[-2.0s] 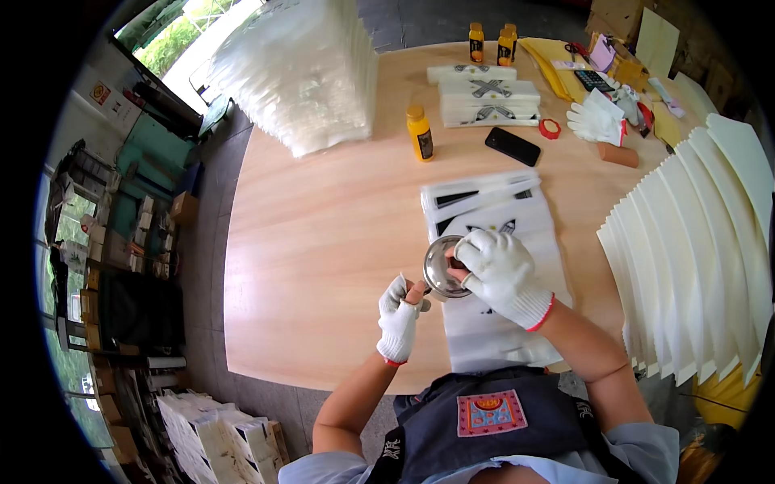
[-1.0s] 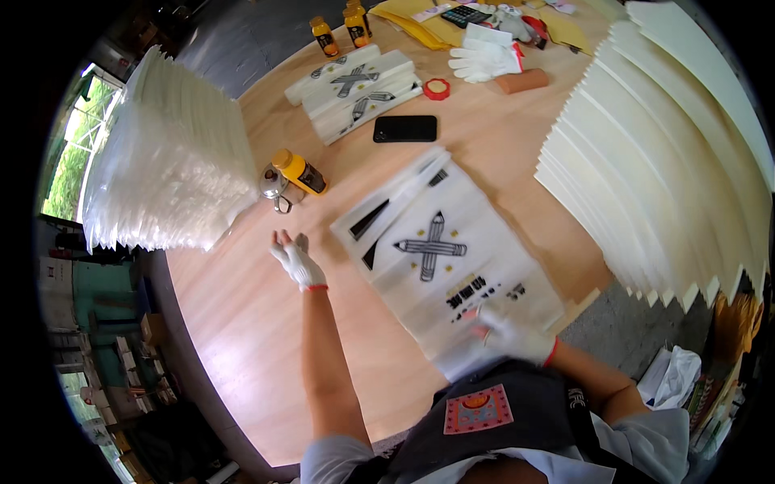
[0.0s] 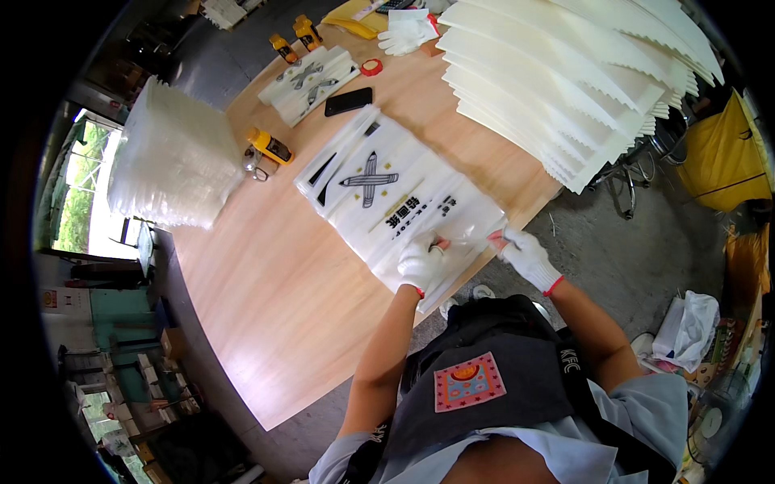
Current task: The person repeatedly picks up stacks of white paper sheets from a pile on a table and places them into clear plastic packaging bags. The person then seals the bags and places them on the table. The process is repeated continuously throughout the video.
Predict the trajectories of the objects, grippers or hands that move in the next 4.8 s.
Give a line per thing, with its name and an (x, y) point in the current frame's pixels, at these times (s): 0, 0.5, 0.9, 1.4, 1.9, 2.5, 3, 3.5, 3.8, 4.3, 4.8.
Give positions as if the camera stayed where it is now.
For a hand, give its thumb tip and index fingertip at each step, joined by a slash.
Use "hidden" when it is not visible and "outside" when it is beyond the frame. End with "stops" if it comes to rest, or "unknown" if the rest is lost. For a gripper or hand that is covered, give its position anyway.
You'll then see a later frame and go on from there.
clear printed plastic bag: (400, 206) (402, 218) (404, 204) (418, 223) (418, 223) (418, 223) (418, 223) (395, 215) (387, 224) (365, 218) (388, 227)
stack of white paper sheets: hidden hidden hidden outside outside (511, 146) (495, 149) (491, 256) (483, 250) (408, 239) (415, 270)
left hand: (445, 245)/(441, 245) (366, 214)/(362, 198) (410, 202)/(412, 198) (384, 205)/(381, 163) (559, 102)/(547, 88) (349, 186)/(369, 167) (528, 293)/(504, 234) (414, 251)/(418, 222) (458, 312)/(474, 299) (453, 260)/(454, 244) (379, 311)/(374, 317)
right hand: (497, 247)/(494, 238) (470, 244)/(474, 245) (403, 224)/(403, 210) (547, 220)/(540, 194) (700, 51)/(688, 34) (686, 114)/(654, 52) (532, 227)/(523, 211) (514, 267)/(513, 250) (498, 231)/(483, 231) (444, 250)/(429, 224) (477, 240)/(484, 234)

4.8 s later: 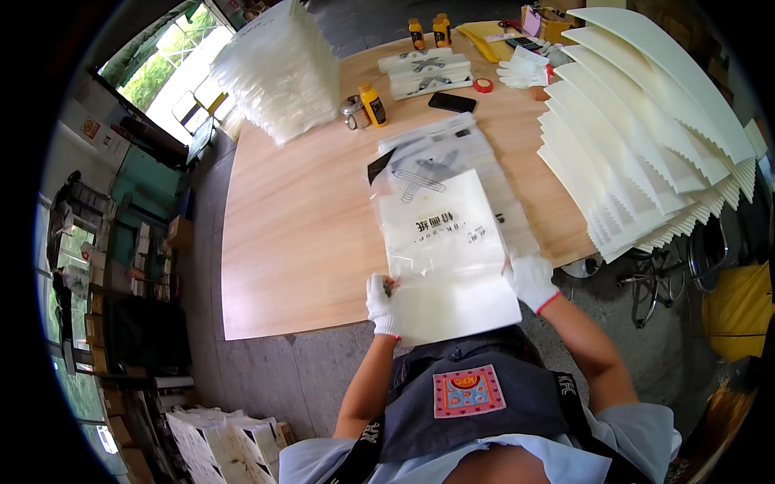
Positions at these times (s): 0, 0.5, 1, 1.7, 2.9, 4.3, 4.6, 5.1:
clear printed plastic bag: (441, 215) (448, 270) (446, 260) (316, 260) stops
stack of white paper sheets: (448, 258) (449, 270) (445, 252) (313, 254) stops
white glove with red cuff: (523, 71) (523, 71) (523, 71) (523, 71) (523, 71) (440, 81) (394, 198) (399, 228)
left hand: (395, 282)/(388, 285) (426, 371)/(423, 369) (407, 327)/(417, 327) (292, 321)/(284, 316) (354, 138)/(367, 140) (428, 176)/(419, 165) (425, 218)/(420, 214) (387, 234)/(382, 230)
right hand: (508, 263)/(516, 261) (519, 356)/(521, 342) (526, 303)/(527, 302) (364, 302)/(364, 302) (486, 198)/(464, 196) (443, 96)/(454, 85) (416, 196)/(415, 193) (445, 223)/(447, 214)

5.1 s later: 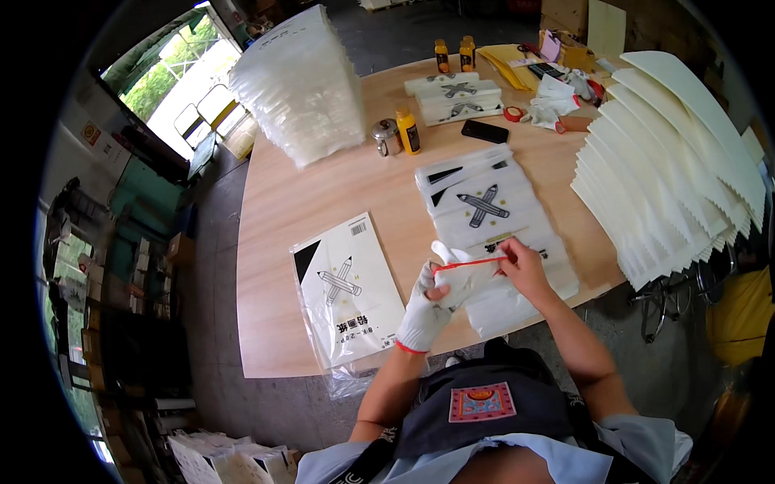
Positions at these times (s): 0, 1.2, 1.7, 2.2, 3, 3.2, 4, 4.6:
white glove with red cuff: (463, 272) (560, 341) (559, 293) (566, 319) (517, 250) (515, 253) (501, 254) (549, 266)
left hand: (448, 278)/(442, 273) (515, 384)/(513, 373) (526, 302)/(519, 286) (548, 349)/(546, 315) (486, 260)/(485, 247) (468, 250)/(468, 243) (526, 277)/(517, 277) (555, 314)/(550, 312)
right hand: (495, 263)/(497, 253) (593, 383)/(587, 379) (572, 321)/(553, 301) (585, 352)/(560, 337) (530, 259)/(523, 249) (535, 228)/(536, 220) (519, 257)/(505, 246) (542, 232)/(507, 225)

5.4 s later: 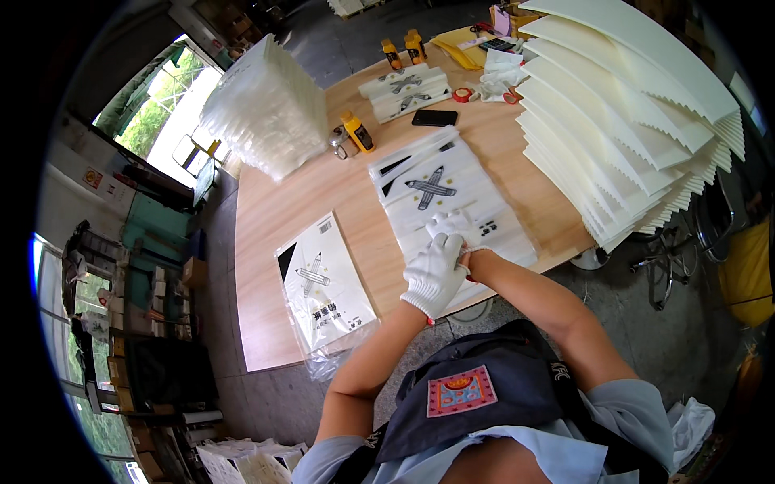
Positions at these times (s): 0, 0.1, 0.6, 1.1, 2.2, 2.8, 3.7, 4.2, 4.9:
clear printed plastic bag: (448, 212) (448, 212) (448, 212) (448, 212) (447, 224) (451, 222) (490, 264) stops
stack of white paper sheets: hidden hidden (643, 56) (643, 56) (643, 56) (643, 56) (649, 37) (617, 125) (510, 230)
left hand: (463, 258)/(458, 247) (458, 257)/(457, 249) (477, 271)/(468, 257) (512, 305)/(508, 298) (430, 217)/(435, 218) (444, 215)/(456, 191) (602, 120)/(603, 120) (499, 101)/(516, 103) (442, 241)/(425, 208)
right hand: (431, 244)/(429, 226) (437, 246)/(434, 227) (463, 189)/(443, 191) (503, 209)/(484, 207) (472, 247)/(474, 250) (445, 242)/(451, 234) (708, 102)/(697, 93) (704, 163)/(707, 102) (551, 300)/(557, 280)

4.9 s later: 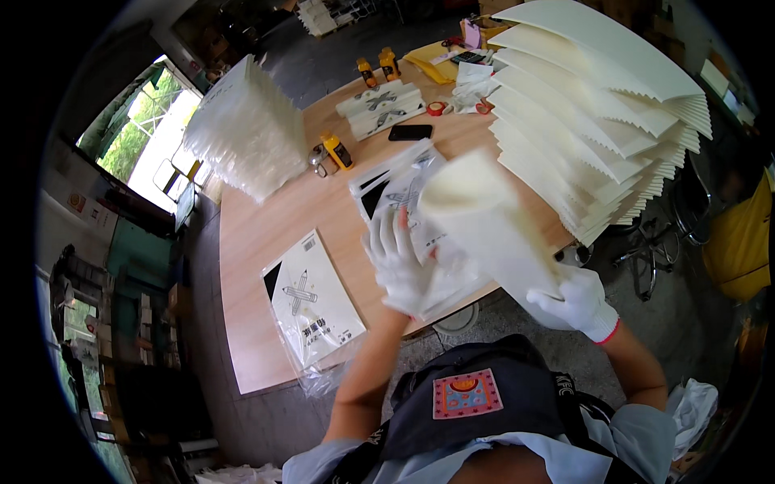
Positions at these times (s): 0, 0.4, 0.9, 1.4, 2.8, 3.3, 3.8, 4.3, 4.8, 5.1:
clear printed plastic bag: (418, 230) (436, 232) (419, 213) (423, 225) (449, 254) (304, 303) (311, 303) stops
stack of white paper sheets: (490, 230) (495, 289) (444, 236) (451, 275) (444, 246) (298, 295) (311, 295) stops
left hand: (426, 246)/(408, 215) (460, 302)/(467, 288) (494, 266)/(513, 250) (443, 284)/(446, 274) (425, 320)/(429, 320) (286, 361)/(289, 361) (367, 313)/(360, 301) (450, 263)/(450, 261) (410, 207)/(409, 194) (439, 215)/(446, 203)
right hand: (536, 293)/(540, 274) (506, 286)/(511, 282) (467, 265)/(470, 254) (486, 248)/(490, 232) (520, 278)/(515, 289) (355, 314)/(356, 316) (422, 350)/(419, 346) (465, 296)/(464, 299) (472, 259)/(479, 262) (425, 241)/(428, 232)

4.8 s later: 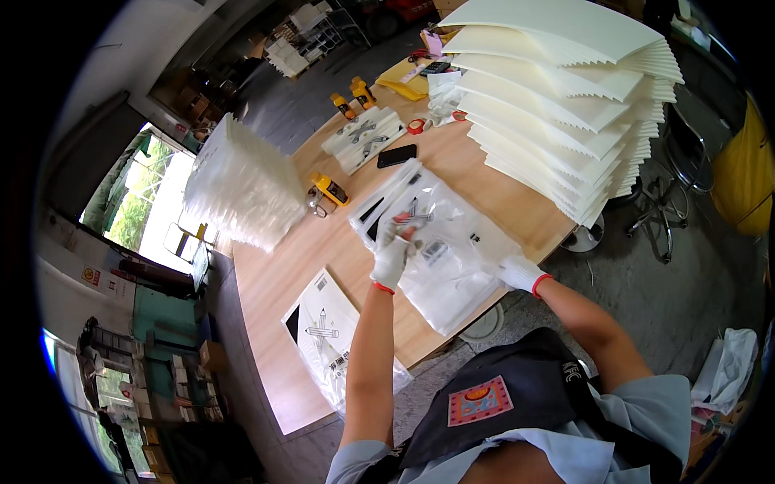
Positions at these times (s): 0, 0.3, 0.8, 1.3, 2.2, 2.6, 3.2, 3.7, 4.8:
clear printed plastic bag: (434, 246) (442, 240) (472, 258) (472, 258) (472, 258) (472, 258) (433, 251) (430, 249) (448, 306)
stack of white paper sheets: (557, 27) (557, 27) (557, 27) (553, 1) (529, 96) (506, 115) (496, 270) (484, 273) (452, 302)
left hand: (410, 228)/(407, 215) (437, 232)/(442, 218) (450, 194)/(435, 154) (539, 76)/(547, 84) (409, 111)/(425, 112) (518, 243)/(478, 165) (426, 254)/(415, 224) (501, 317)/(513, 308) (441, 390)/(433, 395)
right hand: (481, 266)/(489, 267) (432, 258)/(433, 249) (620, 92)/(610, 70) (620, 28)/(611, 24) (667, 90)/(636, 65) (521, 211)/(516, 157) (560, 300)/(563, 289) (505, 279)/(497, 273) (546, 343)/(551, 338)

